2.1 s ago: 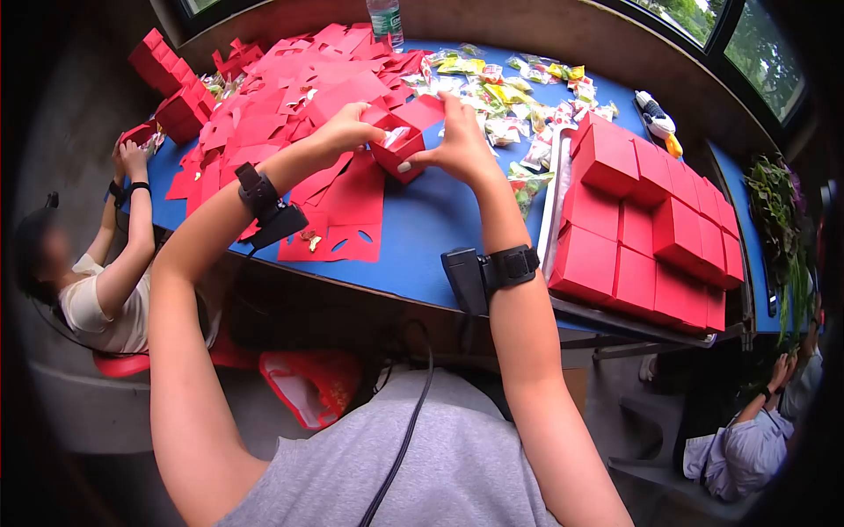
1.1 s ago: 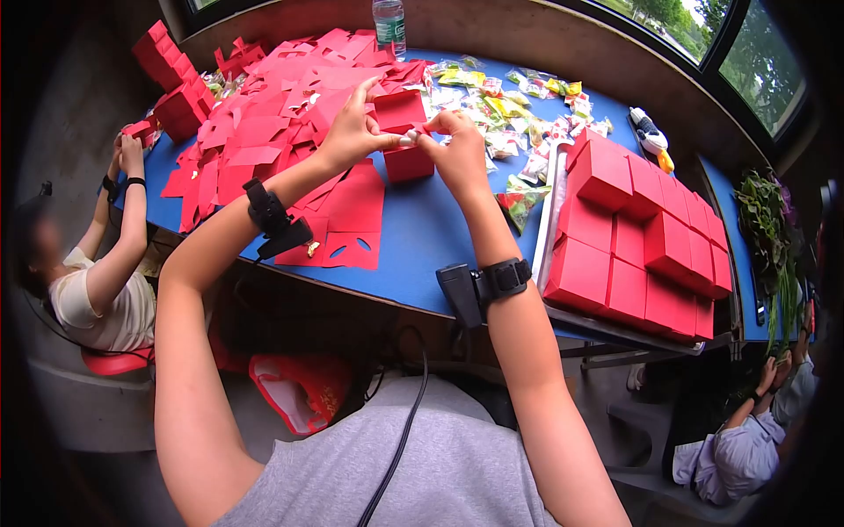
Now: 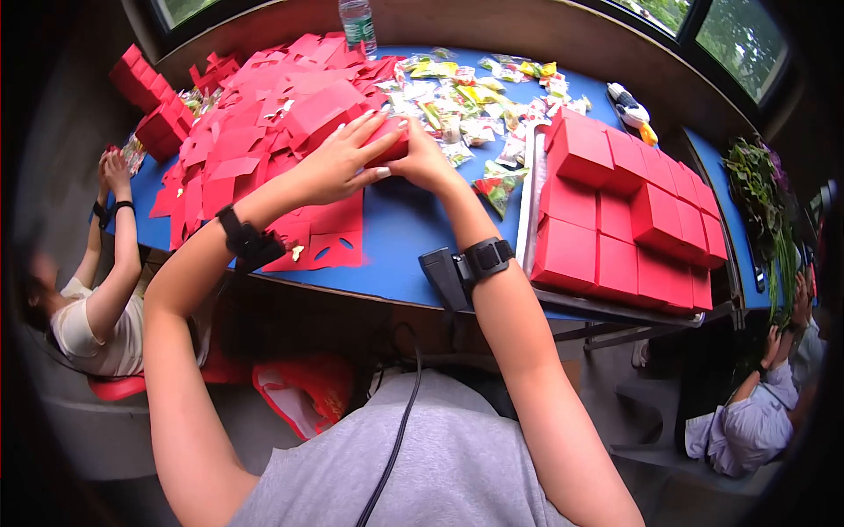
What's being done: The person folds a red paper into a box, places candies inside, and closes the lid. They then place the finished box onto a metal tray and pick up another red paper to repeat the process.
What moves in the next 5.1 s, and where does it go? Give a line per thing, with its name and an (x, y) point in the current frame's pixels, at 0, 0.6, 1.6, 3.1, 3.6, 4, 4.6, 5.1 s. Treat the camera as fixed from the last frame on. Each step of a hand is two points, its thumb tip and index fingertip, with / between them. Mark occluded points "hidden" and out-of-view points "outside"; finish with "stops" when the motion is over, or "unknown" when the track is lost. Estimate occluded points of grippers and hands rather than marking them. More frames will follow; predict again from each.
red paper box: (388, 142) (590, 210) (625, 201) stops
red paper box: hidden hidden hidden outside (477, 84) (484, 81) (449, 108) (422, 78)
left hand: (379, 163)/(400, 129) (609, 201)/(609, 167) (442, 68)/(431, 36) outside (451, 68)/(460, 65) (467, 125)/(471, 111) (457, 140)/(457, 67) (446, 88)/(384, 54)
right hand: (376, 173)/(399, 119) (374, 163)/(388, 134) (378, 157)/(389, 133) (395, 117)/(405, 103) (524, 82)/(482, 67) (509, 76)/(478, 68) (462, 79)/(449, 79) (443, 83)/(478, 64)

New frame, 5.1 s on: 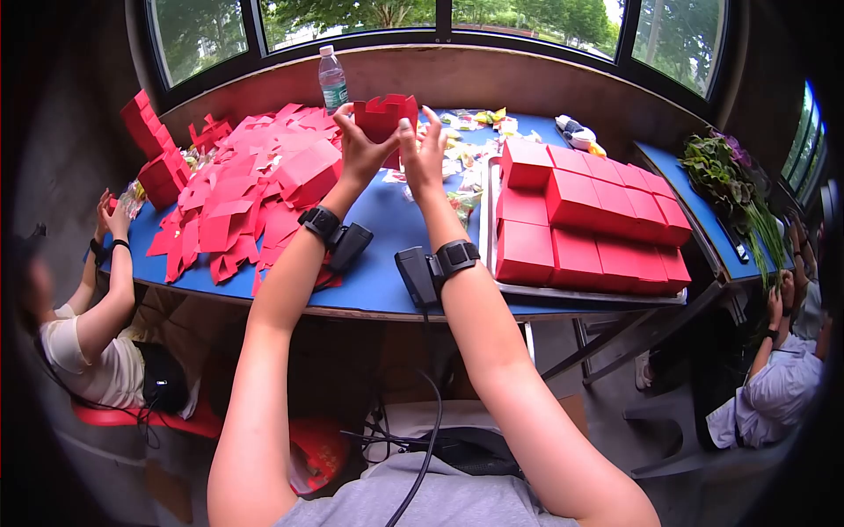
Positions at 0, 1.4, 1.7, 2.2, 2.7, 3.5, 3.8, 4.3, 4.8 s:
red paper box: (385, 123) (394, 170) (398, 170) (393, 170) (385, 169) (380, 144) (386, 145) stops
left hand: (404, 128)/(355, 106) (401, 137)/(405, 130) (397, 146)/(405, 132) (390, 145)/(396, 133) (375, 121)/(379, 124) (371, 115)/(375, 113) (392, 133)/(393, 118) (385, 129)/(391, 117) (386, 128)/(391, 117)
right hand: (401, 123)/(429, 108) (414, 133)/(405, 136) (412, 135)/(409, 134) (432, 127)/(403, 129) (389, 144)/(387, 144) (365, 164)/(394, 125) (368, 160)/(400, 124) stops

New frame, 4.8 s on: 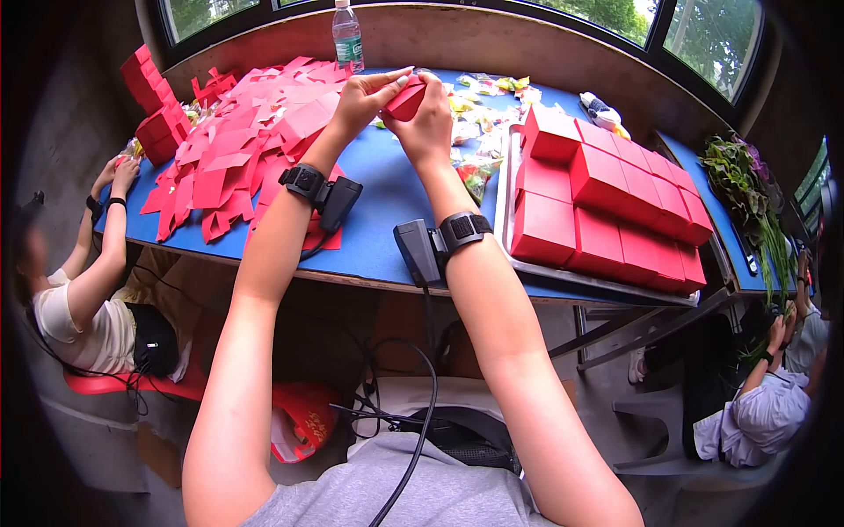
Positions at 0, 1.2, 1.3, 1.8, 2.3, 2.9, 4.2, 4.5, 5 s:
red paper box: (406, 100) (409, 95) (408, 93) (423, 95) (425, 112) (408, 107) (390, 126) (384, 117) (381, 119)
left hand: (402, 81)/(409, 70) (407, 86)/(410, 73) (406, 86)/(409, 74) (380, 73)/(394, 48) (421, 104)/(429, 92) (411, 148)/(410, 74) (360, 90)/(360, 54) (419, 45)/(437, 39) (464, 60)/(476, 56)
right hand: (381, 112)/(421, 77) (382, 107)/(424, 73) (381, 106)/(425, 72) (464, 74)/(436, 76) (447, 83)/(417, 91) (428, 85)/(406, 101) (367, 142)/(399, 100) (364, 129)/(400, 93) (365, 128)/(393, 101)

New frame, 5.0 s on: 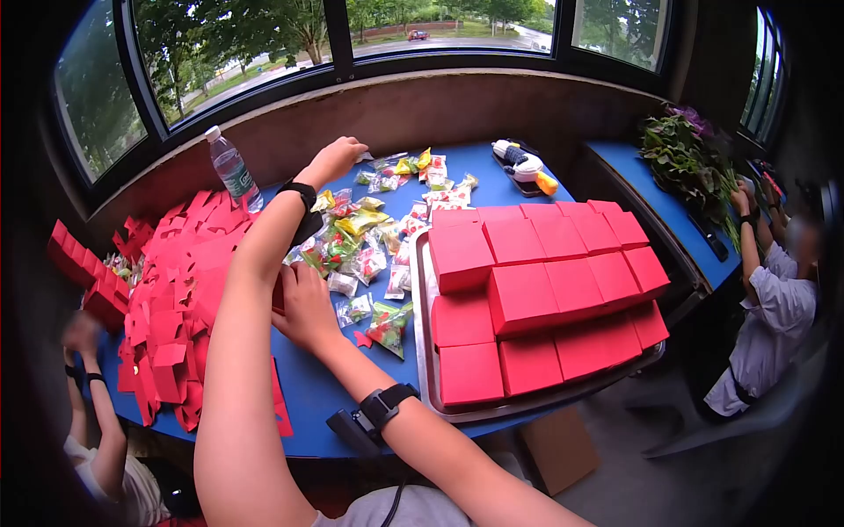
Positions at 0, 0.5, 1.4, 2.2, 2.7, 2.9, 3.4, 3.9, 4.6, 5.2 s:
red paper box: (280, 292) (275, 292) hidden (275, 293) (273, 295) (267, 301) (274, 310) (269, 308) (270, 290) (288, 292)
handful of wrapped candies: (363, 157) (359, 171) (368, 140) (358, 159) (353, 176) (292, 155) (272, 285) (266, 304) (270, 297) hidden
left hand: (353, 159)/(365, 148) (357, 186)/(354, 178) (368, 152)/(365, 131) (354, 173)/(356, 157) (351, 185)/(356, 168) (298, 166)/(296, 149) (273, 293)/(262, 273) (261, 297)/(260, 291) (268, 282)/(265, 253) (277, 277)/(292, 262)
right hand: (269, 306)/(284, 269) (267, 309)/(283, 268) (271, 308)/(285, 271) (268, 308)/(282, 272) (264, 320)/(280, 262) (265, 324)/(277, 261) (267, 327)/(281, 277) (268, 328)/(278, 276) (267, 316)/(285, 250) (285, 271)/(299, 252)

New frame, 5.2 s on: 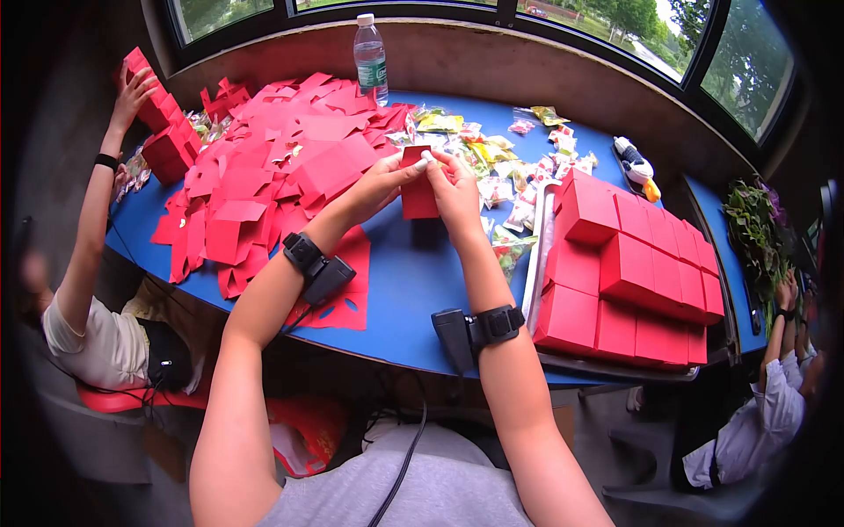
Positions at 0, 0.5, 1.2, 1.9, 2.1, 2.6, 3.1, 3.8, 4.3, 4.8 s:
red paper box: (419, 184) (403, 201) (407, 204) (403, 207) (397, 186) (412, 195) (573, 256) (589, 252) stops
partly folded red paper: (332, 166) (332, 166) (332, 166) (332, 166) (332, 166) (332, 166) (332, 166) (332, 166) (338, 179) (232, 99)
left hand: (420, 164)/(433, 158) (409, 201)/(424, 166) (388, 150)/(420, 150) (393, 151)/(427, 155) (398, 159)/(423, 168) (404, 232)/(432, 164) (564, 297)/(573, 224) (523, 239)/(522, 222) (327, 165)/(315, 156) (254, 97)/(216, 100)
right hand: (423, 164)/(434, 154) (433, 164)/(459, 147) (405, 178)/(407, 154) (398, 194)/(402, 166) (384, 203)/(401, 167) (425, 171)/(463, 149) (406, 180)/(420, 167) (402, 191)/(409, 175) (404, 199)/(408, 185) (404, 194)/(406, 183)

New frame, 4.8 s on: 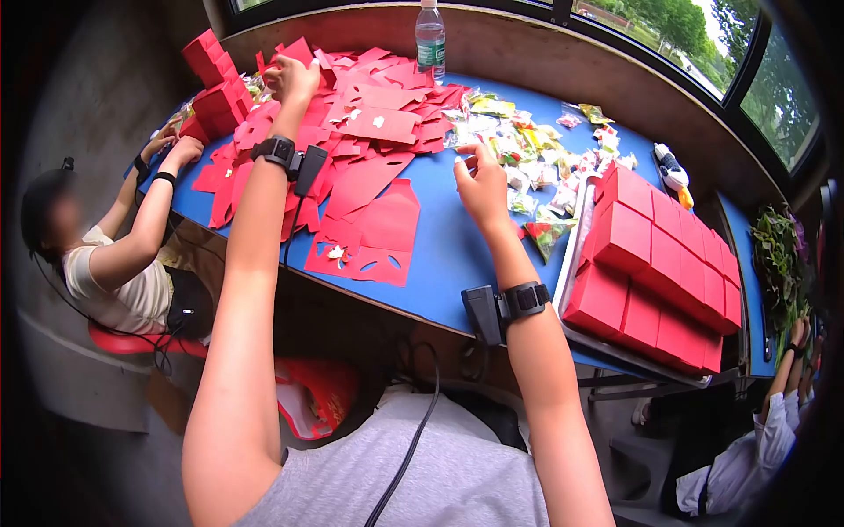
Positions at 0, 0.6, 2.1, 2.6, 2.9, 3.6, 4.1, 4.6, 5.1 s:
flat red paper box blank: hidden (427, 76) (480, 121) (500, 148) (461, 168) (447, 187) (446, 206) stops
flat red paper box blank: hidden hidden (389, 72) (459, 81) (478, 150) (456, 172) (449, 189) stops
red paper box blank: hidden hidden hidden hidden hidden (396, 74) (494, 144) (507, 139) (490, 156)
left hand: (317, 61)/(279, 59) (441, 88)/(415, 82) (379, 69)/(375, 61) (448, 54)/(449, 54) (460, 135)/(446, 117) (409, 52)/(400, 56) (446, 155)/(473, 144) (471, 192)/(483, 74) (485, 196)/(505, 110)
right hand: (457, 163)/(460, 155) (460, 163)/(461, 153) (446, 152)/(514, 97) (531, 137)/(518, 127) (479, 143)/(468, 137) (461, 167)/(455, 168) (527, 123)/(486, 115) (535, 127)/(512, 117) (507, 131)/(478, 123)

